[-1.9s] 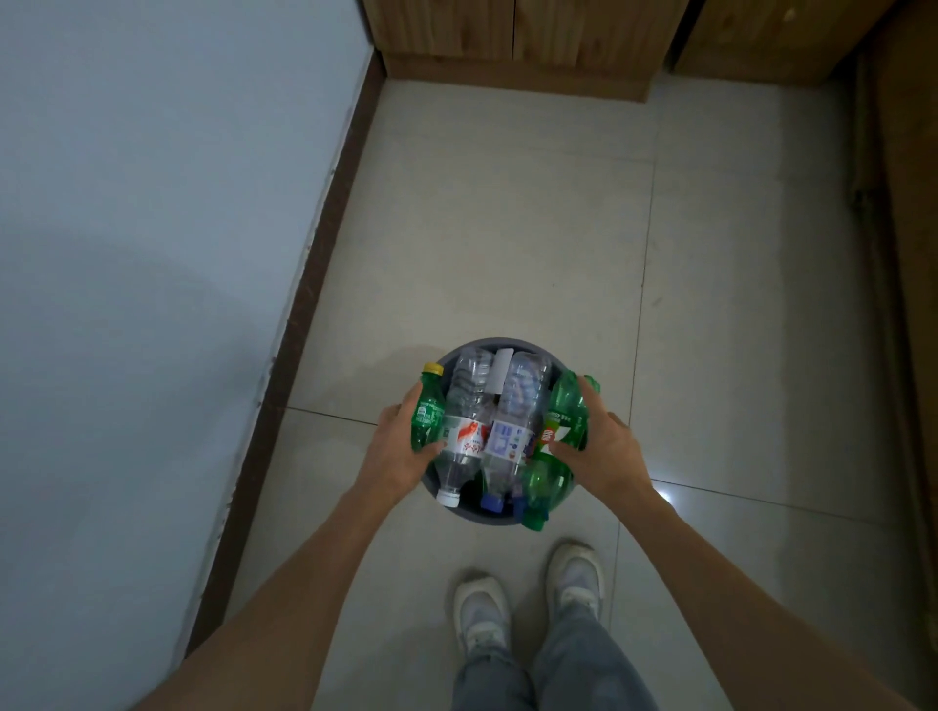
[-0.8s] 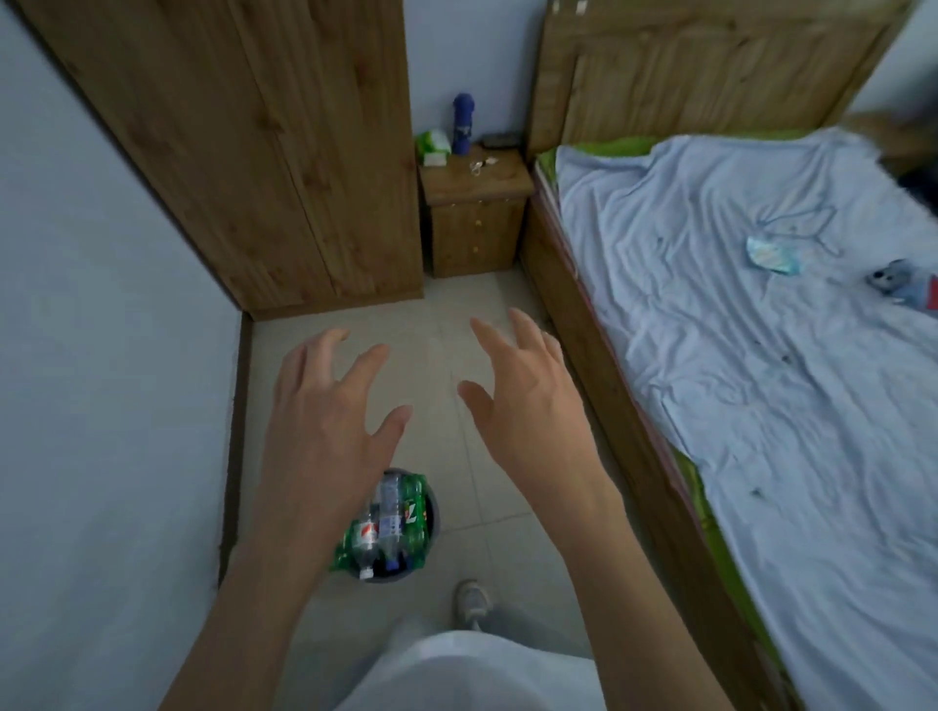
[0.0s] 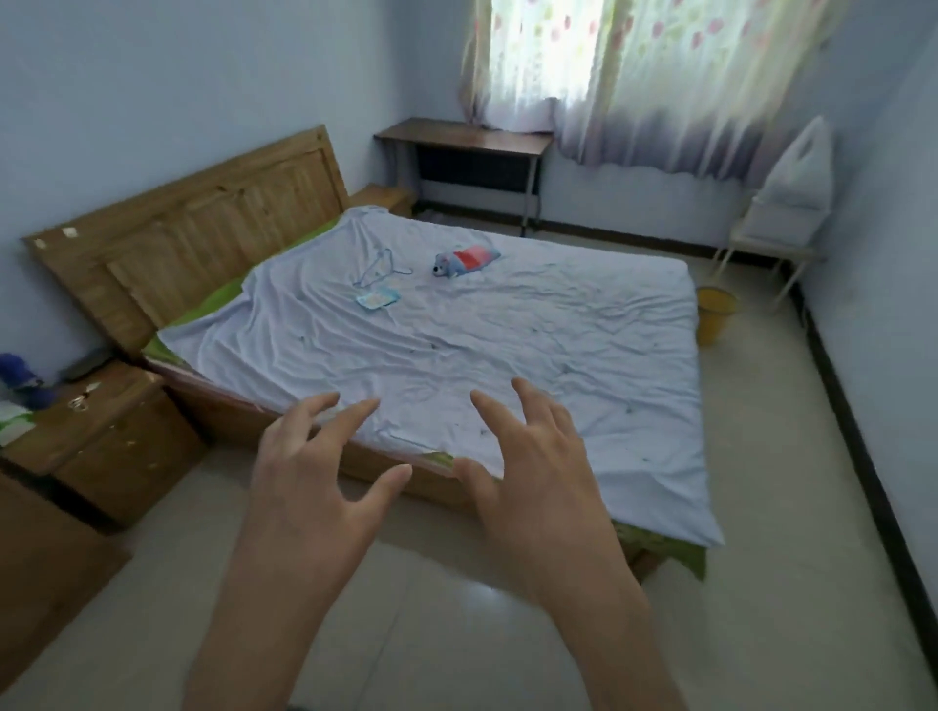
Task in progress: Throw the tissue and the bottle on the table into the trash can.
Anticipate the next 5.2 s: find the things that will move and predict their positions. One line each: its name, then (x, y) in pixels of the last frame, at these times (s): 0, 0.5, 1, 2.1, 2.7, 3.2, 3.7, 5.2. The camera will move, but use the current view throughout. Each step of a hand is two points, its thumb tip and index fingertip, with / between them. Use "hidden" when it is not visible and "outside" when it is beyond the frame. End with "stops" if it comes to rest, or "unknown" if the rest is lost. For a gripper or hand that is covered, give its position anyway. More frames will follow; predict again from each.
yellow trash can with crumpled tissues: (714, 315) (714, 315) (714, 315) (714, 315) (714, 315) (714, 315) (714, 315) (728, 277)
left hand: (407, 469)/(378, 397) (793, 402)/(775, 336) outside outside outside/(928, 159) (892, 152)/(876, 129) (833, 141)/(826, 117) (718, 275)/(707, 264)
right hand: (457, 449)/(472, 378) (874, 413)/(898, 359) outside outside outside outside (873, 144)/(871, 131) (755, 272)/(745, 263)

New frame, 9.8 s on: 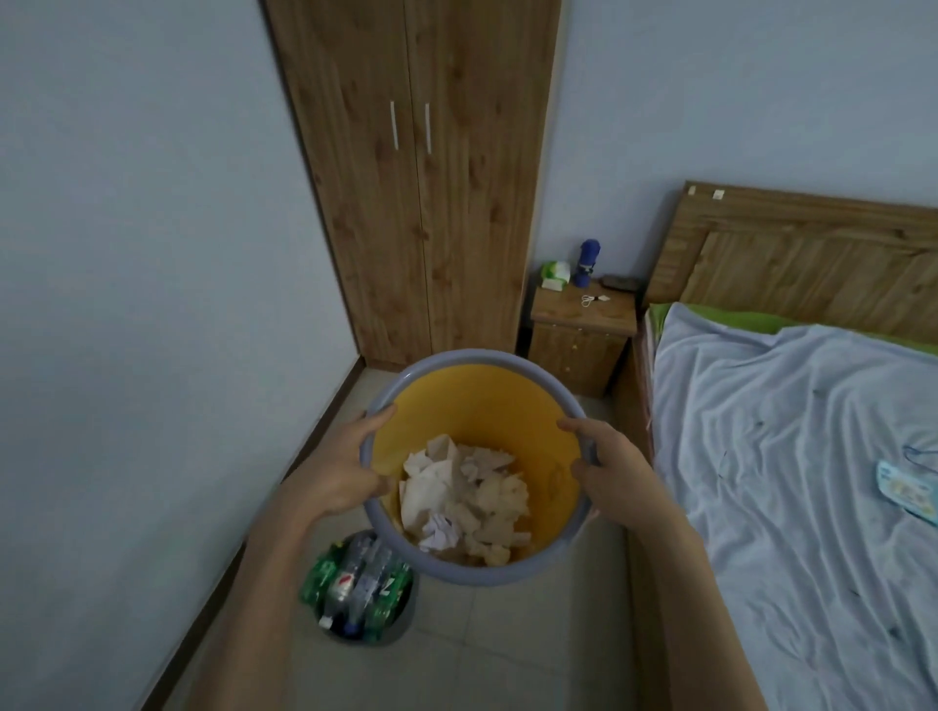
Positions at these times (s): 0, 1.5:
yellow trash can with crumpled tissues: (476, 466) (425, 449)
left hand: (393, 485)/(395, 405) (403, 454)/(401, 438)
right hand: (579, 462)/(559, 415) (459, 448)/(453, 437)

